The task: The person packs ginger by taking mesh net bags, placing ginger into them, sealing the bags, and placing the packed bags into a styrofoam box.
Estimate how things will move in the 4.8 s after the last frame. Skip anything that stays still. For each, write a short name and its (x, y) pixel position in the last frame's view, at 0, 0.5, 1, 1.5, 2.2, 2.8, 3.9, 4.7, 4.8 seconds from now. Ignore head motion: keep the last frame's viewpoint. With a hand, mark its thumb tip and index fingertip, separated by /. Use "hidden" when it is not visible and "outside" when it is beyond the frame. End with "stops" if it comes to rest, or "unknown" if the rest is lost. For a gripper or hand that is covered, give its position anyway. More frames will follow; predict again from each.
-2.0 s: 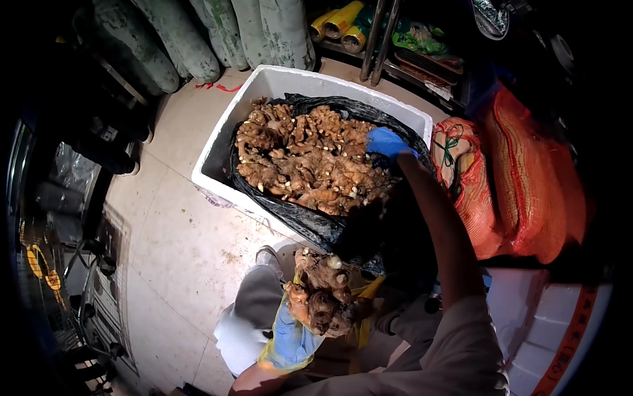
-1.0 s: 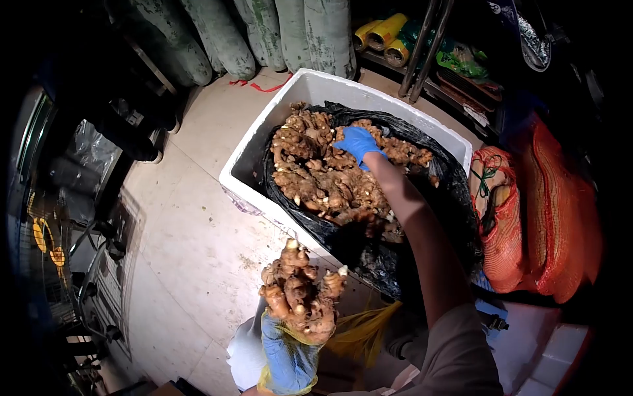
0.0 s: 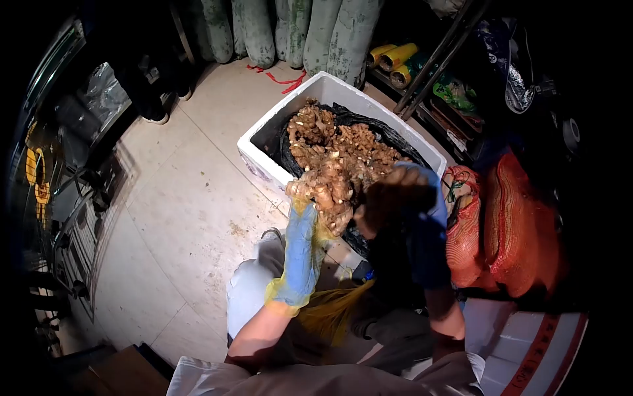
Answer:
large knobby ginger root: (324, 194) (333, 190) (396, 232) (420, 365) (419, 367) (370, 296) (368, 321) (366, 347) (362, 340)
smaller ginger piece: (393, 198) (331, 234) (377, 294) (385, 378) (387, 375) (335, 331) (349, 372) (348, 371) (341, 370)
yellow mesh bag with label: (305, 247) (299, 263) (323, 292) (343, 365) (336, 348) (320, 313) (337, 336) (349, 339) (343, 339)
left hand: (307, 211)/(312, 188) (303, 222)/(327, 200) (347, 252)/(371, 243) (380, 375)/(397, 355) (382, 359)/(400, 351) (325, 296)/(351, 286) (349, 344)/(357, 300) (335, 361)/(350, 327) (330, 350)/(342, 319)
right hand: (413, 203)/(405, 186) (344, 240)/(365, 205) (430, 239)/(426, 223) (353, 306)/(338, 294) (346, 302)/(331, 294) (373, 303)/(355, 296) (413, 322)/(411, 329) (386, 305)/(377, 297) (379, 306)/(369, 300)

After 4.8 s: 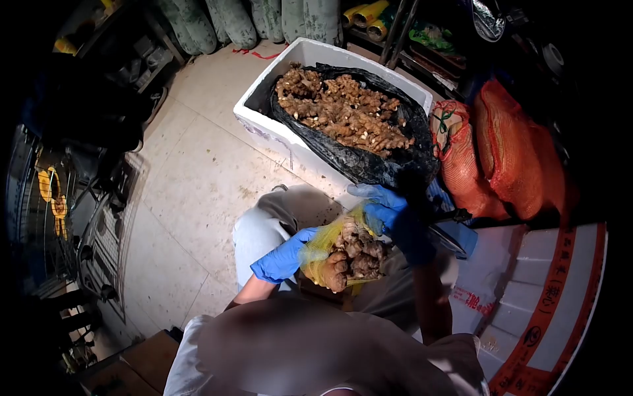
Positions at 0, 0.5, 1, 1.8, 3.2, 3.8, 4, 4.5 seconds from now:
large knobby ginger root: (360, 247) (368, 240) (364, 249) (351, 244) (349, 248) (344, 254) (345, 255) (357, 245)
smaller ginger piece: (336, 269) (343, 250) (340, 256) (331, 249) (333, 261) (335, 254) (335, 256) (348, 242)
yellow mesh bag with label: (341, 247) (350, 236) (352, 241) (346, 241) (349, 243) (339, 249) (341, 251) (353, 243)
left hand: (328, 257)/(339, 231) (327, 226)/(343, 220) (328, 239)/(337, 229) (319, 234)/(320, 232) (335, 237)/(328, 221) (326, 231)/(332, 228) (331, 232)/(337, 227) (333, 240)/(333, 230)
right hand: (370, 208)/(360, 205) (398, 205)/(389, 207) (391, 217)/(380, 214) (380, 226)/(367, 223) (377, 222)/(365, 224) (355, 244)/(352, 232) (354, 248)/(353, 237) (368, 237)/(366, 233)

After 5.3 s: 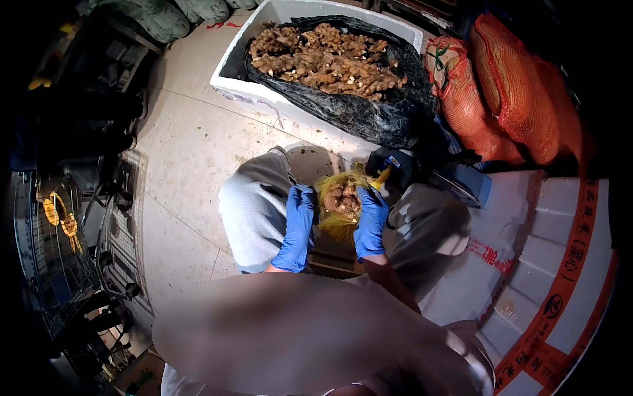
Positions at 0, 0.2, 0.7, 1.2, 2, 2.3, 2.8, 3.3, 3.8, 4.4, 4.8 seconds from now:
large knobby ginger root: (345, 200) (350, 202) (347, 203) (349, 183) (352, 144) (346, 121) (396, 120) (418, 110) (332, 114) (320, 243) (340, 247)
smaller ginger piece: (332, 201) (335, 204) (337, 207) (335, 182) (331, 140) (309, 134) (331, 120) (322, 115) (212, 104) (270, 198) (293, 204)
yellow mesh bag with label: (341, 198) (346, 198) (346, 201) (350, 187) (349, 140) (342, 113) (385, 95) (386, 91) (285, 90) (311, 193) (328, 205)
left hand: (308, 189)/(311, 193) (317, 197)/(316, 191) (317, 197)/(315, 184) (318, 168)/(321, 156) (338, 110)/(340, 110) (299, 44)/(316, 47) outside unknown
right hand: (361, 189)/(363, 184) (371, 189)/(370, 185) (370, 177)/(373, 172) (385, 166)/(387, 159) (393, 98)/(383, 94) (404, 51)/(401, 59) unknown

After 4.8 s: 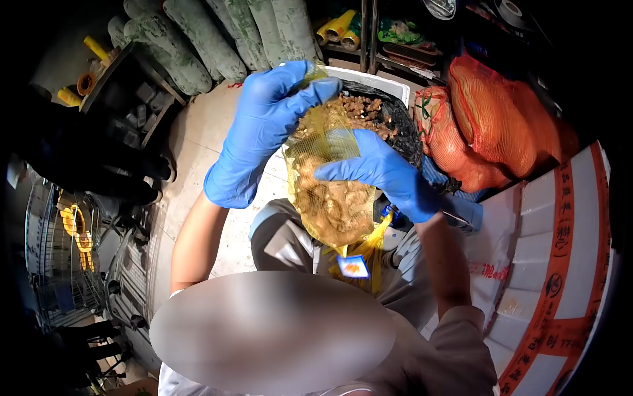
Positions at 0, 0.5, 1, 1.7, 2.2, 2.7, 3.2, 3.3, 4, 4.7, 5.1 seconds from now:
large knobby ginger root: (336, 203) (364, 147) (331, 175) (344, 184) (353, 183) (342, 187) (343, 178) (333, 176) (350, 173) (355, 233) (378, 231)
yellow mesh bag with label: (328, 178) (363, 130) (336, 160) (350, 168) (358, 170) (348, 179) (345, 171) (337, 167) (350, 163) (354, 222) (376, 226)
left hand: (329, 89)/(333, 80) (339, 112)/(344, 71) (352, 88)/(351, 97) (320, 198)/(315, 192) (325, 192)/(321, 190) (313, 184)/(311, 181) (306, 154)/(302, 151) (303, 155)/(299, 152) (352, 155)/(342, 121) (354, 189)/(360, 171) (363, 185)/(371, 177)
right hand: (324, 161)/(310, 143) (382, 82)/(368, 78) (359, 113)/(342, 105) (379, 95)/(350, 117) (388, 99)/(360, 117) (364, 123)/(355, 129) (362, 111)/(352, 120) (356, 109)/(346, 113) (321, 120)/(318, 112) (380, 210)/(363, 198) (377, 233)/(385, 205)

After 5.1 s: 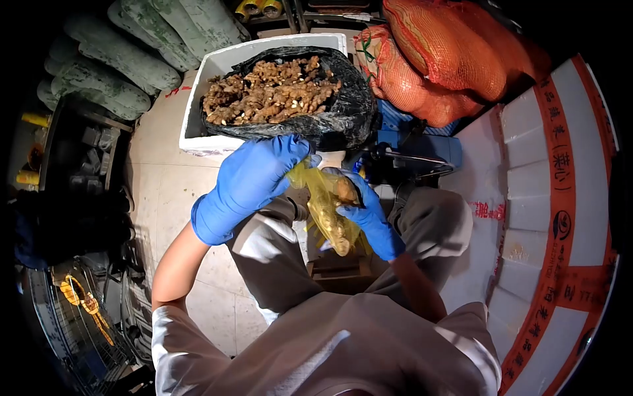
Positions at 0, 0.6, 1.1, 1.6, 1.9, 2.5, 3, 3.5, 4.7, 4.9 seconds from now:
large knobby ginger root: (334, 210) (362, 199) hidden hidden hidden hidden hidden (368, 216) hidden hidden
yellow mesh bag with label: (329, 205) (358, 197) (390, 160) (377, 148) (378, 150) (379, 158) (380, 166) (364, 211) hidden hidden
metal sealer lever with black knob: (410, 158) (410, 158) (410, 158) (405, 164) (387, 171) (357, 192) (415, 159) stops
left hand: (296, 165)/(303, 152) (355, 187)/(358, 183) (390, 143)/(390, 144) (386, 137)/(386, 133) (384, 138)/(386, 134) (383, 141)/(386, 129) (392, 148)/(399, 143) (380, 189)/(387, 183) (384, 164)/(401, 110) (401, 197)/(422, 155)
right hand: (335, 210)/(339, 173) (451, 191)/(443, 186) (440, 188)/(434, 186) (381, 161)/(382, 157) (354, 159)/(355, 161) (313, 170)/(315, 166) (398, 154)/(405, 138) (378, 218)/(387, 190) unknown

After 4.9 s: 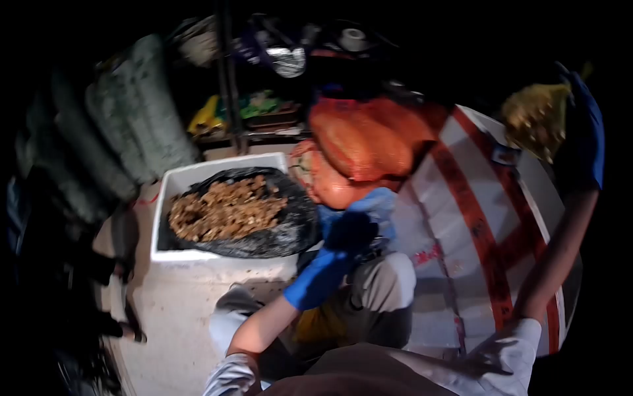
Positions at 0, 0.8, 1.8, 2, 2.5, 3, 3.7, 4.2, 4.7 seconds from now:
yellow mesh bag with label: (536, 119) (556, 241) hidden hidden hidden hidden hidden hidden hidden
yellow mesh bag with label: hidden hidden hidden hidden hidden (314, 262) (321, 289) (315, 302) (307, 301)
left hand: (353, 255)/(358, 230) (438, 228)/(434, 207) (266, 298)/(266, 293) (291, 288)/(291, 284) (320, 258)/(319, 260) (316, 261)/(316, 258) (311, 305)/(312, 302) (296, 323)/(295, 322) (306, 312)/(305, 310)
right hand: (574, 84)/(563, 69) (546, 183)/(544, 169) (351, 283)/(339, 261) (339, 275)/(331, 271) (356, 272)/(348, 269) (347, 272)/(339, 275) (340, 267)/(337, 259) (349, 256)/(347, 251) (309, 294)/(305, 279)

